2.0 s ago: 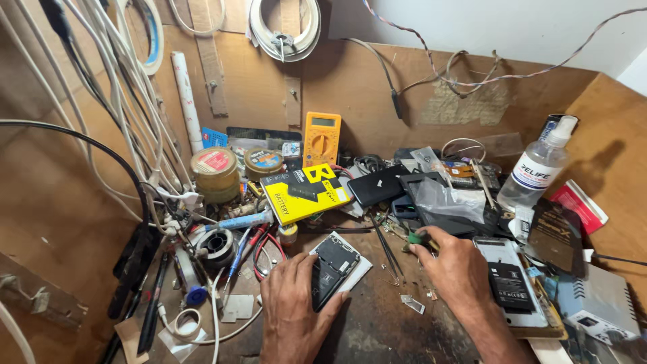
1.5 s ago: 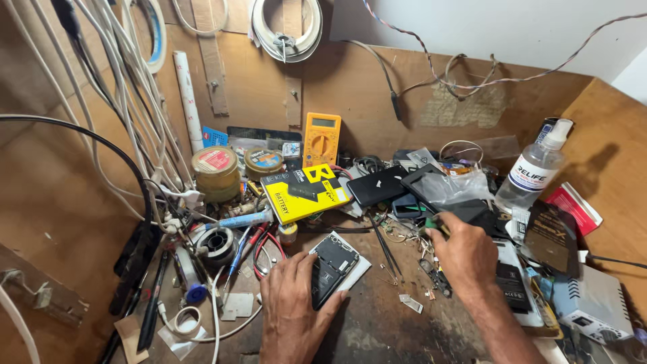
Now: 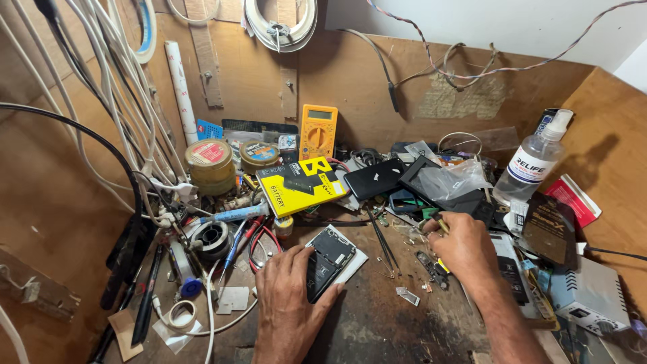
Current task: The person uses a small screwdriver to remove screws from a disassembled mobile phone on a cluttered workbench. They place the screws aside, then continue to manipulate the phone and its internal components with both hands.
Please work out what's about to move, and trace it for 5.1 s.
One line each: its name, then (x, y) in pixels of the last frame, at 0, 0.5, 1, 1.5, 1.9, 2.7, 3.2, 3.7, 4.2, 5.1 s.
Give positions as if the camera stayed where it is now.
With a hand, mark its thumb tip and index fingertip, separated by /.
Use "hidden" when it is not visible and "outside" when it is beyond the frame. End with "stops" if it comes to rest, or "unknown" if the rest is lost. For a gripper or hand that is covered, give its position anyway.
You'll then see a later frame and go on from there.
small yellow screwdriver: (443, 224) (427, 240) (434, 231) (431, 235) (443, 230) (413, 228) (414, 235) (431, 233) (433, 233) (426, 237)
right hand: (432, 232)/(431, 227) (421, 245)/(412, 237) (421, 231)/(419, 223) (420, 238)/(421, 230) (431, 234)/(421, 226) (406, 232)/(399, 229) (397, 242)/(413, 241) (418, 238)/(417, 226) (423, 236)/(415, 226) (418, 238)/(415, 231)

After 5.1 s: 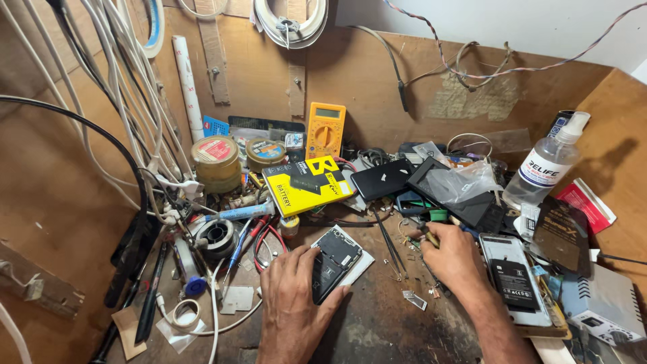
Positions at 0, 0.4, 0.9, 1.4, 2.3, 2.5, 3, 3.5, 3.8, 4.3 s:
small yellow screwdriver: (432, 239) (440, 240) (433, 238) (429, 239) (423, 240) (423, 240) (425, 239) (423, 240) (405, 239) (405, 239)
yellow battery box: (308, 185) (308, 185) (308, 185) (308, 185) (296, 180) (291, 168) (290, 176) (284, 176) (273, 174) (271, 169)
amber jar with red label: (216, 159) (216, 159) (216, 159) (216, 159) (216, 159) (216, 159) (216, 159) (216, 159) (207, 159) (193, 146)
black tweezers: (392, 248) (392, 248) (392, 248) (392, 248) (392, 248) (392, 248) (392, 248) (392, 248) (382, 229) (386, 225)
left hand: (344, 289)/(314, 248) (344, 289)/(313, 249) (347, 287)/(310, 241) (345, 299)/(310, 245) (314, 194)/(318, 181) (295, 178)/(300, 162) (336, 213)/(335, 193) (326, 199)/(332, 195) (324, 189)/(320, 189) (316, 190)/(313, 189)
right hand: (424, 239)/(421, 233) (427, 238)/(424, 232) (424, 227)/(434, 216) (421, 228)/(429, 220) (415, 230)/(422, 221) (415, 231)/(422, 222) (416, 230)/(422, 222) (415, 229)/(421, 222) (383, 244)/(402, 233) (392, 242)/(404, 241)

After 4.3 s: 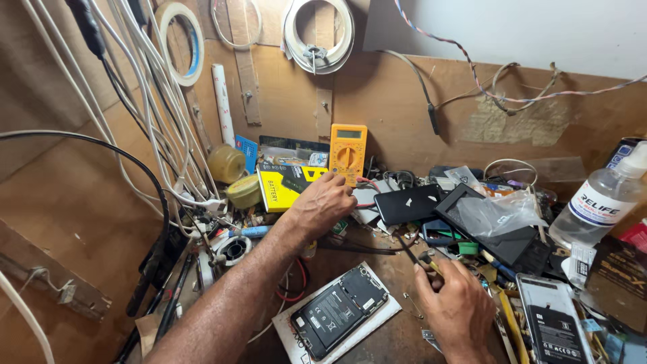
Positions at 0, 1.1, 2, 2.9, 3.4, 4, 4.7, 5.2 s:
opened black phone with exposed battery: (339, 311) (339, 311) (339, 311) (342, 308) (338, 310) (341, 312) (338, 311) (328, 303)
small yellow screwdriver: (435, 269) (458, 272) (465, 268) (430, 250) (434, 245) (428, 264) (422, 269) (431, 286)
black tweezers: (411, 254) (435, 249) (440, 257) hidden hidden hidden (445, 270) (445, 270)
left hand: (343, 210)/(341, 209) (365, 242)/(368, 231) (364, 240)/(380, 228) (325, 314)/(331, 287) (351, 315)/(335, 278) (365, 328)/(341, 274) (365, 324)/(333, 265) (364, 304)/(312, 253)
right hand: (420, 271)/(434, 271) (441, 266)/(460, 276) (447, 260)/(463, 270) (412, 252)/(427, 241) (425, 245)/(441, 249) (418, 265)/(428, 262) (415, 271)/(431, 274) (406, 276)/(401, 297)

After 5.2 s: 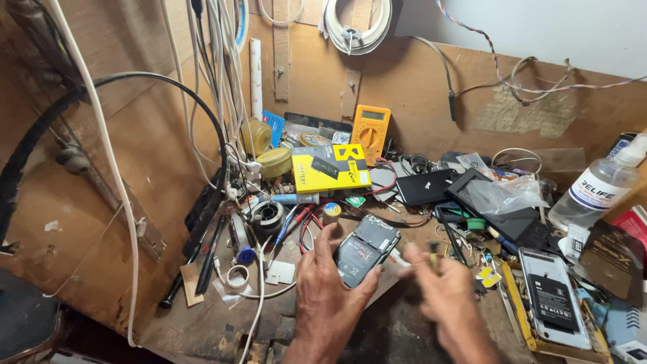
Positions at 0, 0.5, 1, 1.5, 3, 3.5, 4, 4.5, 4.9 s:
opened black phone with exposed battery: (364, 253) (376, 274) (375, 287) (374, 295) (383, 297) stops
small yellow screwdriver: (435, 263) (421, 259) (412, 258) (452, 251) (408, 238) (409, 239) (414, 238) (439, 219) (426, 228)
left hand: (376, 272)/(331, 224) (370, 236)/(348, 218) (376, 241)/(383, 233) (377, 246)/(382, 238) stops
right hand: (412, 253)/(405, 273) (397, 254)/(401, 264) (387, 260)/(391, 268) (428, 254)/(434, 252) (389, 236)/(389, 240) (388, 238)/(388, 239) (395, 234)/(391, 235) (432, 213)/(437, 205) (415, 229)/(447, 201)

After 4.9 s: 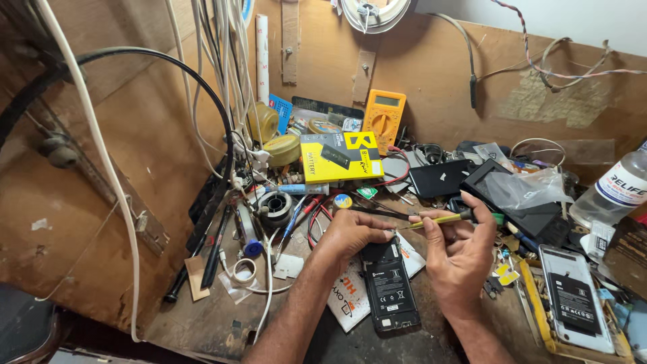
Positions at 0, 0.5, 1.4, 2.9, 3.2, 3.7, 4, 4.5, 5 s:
small yellow screwdriver: (439, 220) (437, 221) (432, 223) (419, 209) stops
right hand: (428, 221)/(462, 194) (426, 224)/(456, 197) (423, 224)/(452, 197) (407, 210)/(424, 202) (407, 210)/(423, 200) (405, 214)/(416, 197) (405, 212)/(420, 196) stops

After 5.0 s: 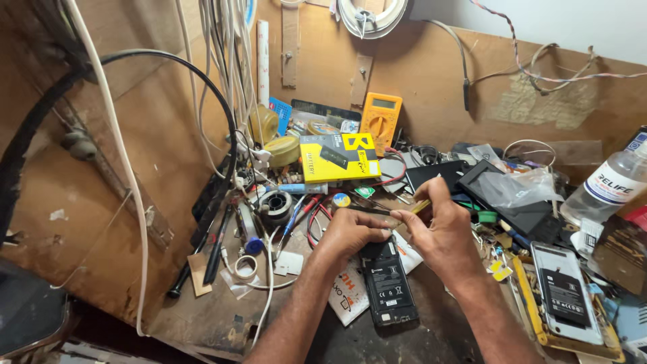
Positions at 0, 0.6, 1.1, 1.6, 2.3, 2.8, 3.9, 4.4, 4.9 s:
opened black phone with exposed battery: (387, 281) (387, 281) (387, 280) (383, 273) (381, 260) (377, 256) (378, 247) stops
small yellow screwdriver: (417, 208) (416, 208) (417, 209) (443, 240) (425, 285) (428, 283) (499, 241) (490, 244) (504, 257)
white packet with orange lettering: (359, 283) (359, 283) (359, 283) (359, 283) (359, 283) (350, 256) (352, 262) stops
left hand: (386, 236)/(391, 225) (387, 237)/(391, 227) (385, 235)/(388, 227) (385, 229)/(387, 219) (377, 219)/(366, 197) (345, 292)/(344, 250) unknown
right hand: (397, 211)/(417, 198) (403, 210)/(413, 198) (400, 210)/(414, 200) (428, 238)/(427, 242) (402, 249)/(406, 270) (398, 254)/(401, 261) (480, 230)/(476, 228) (470, 238)/(467, 234) (482, 255)/(482, 253)

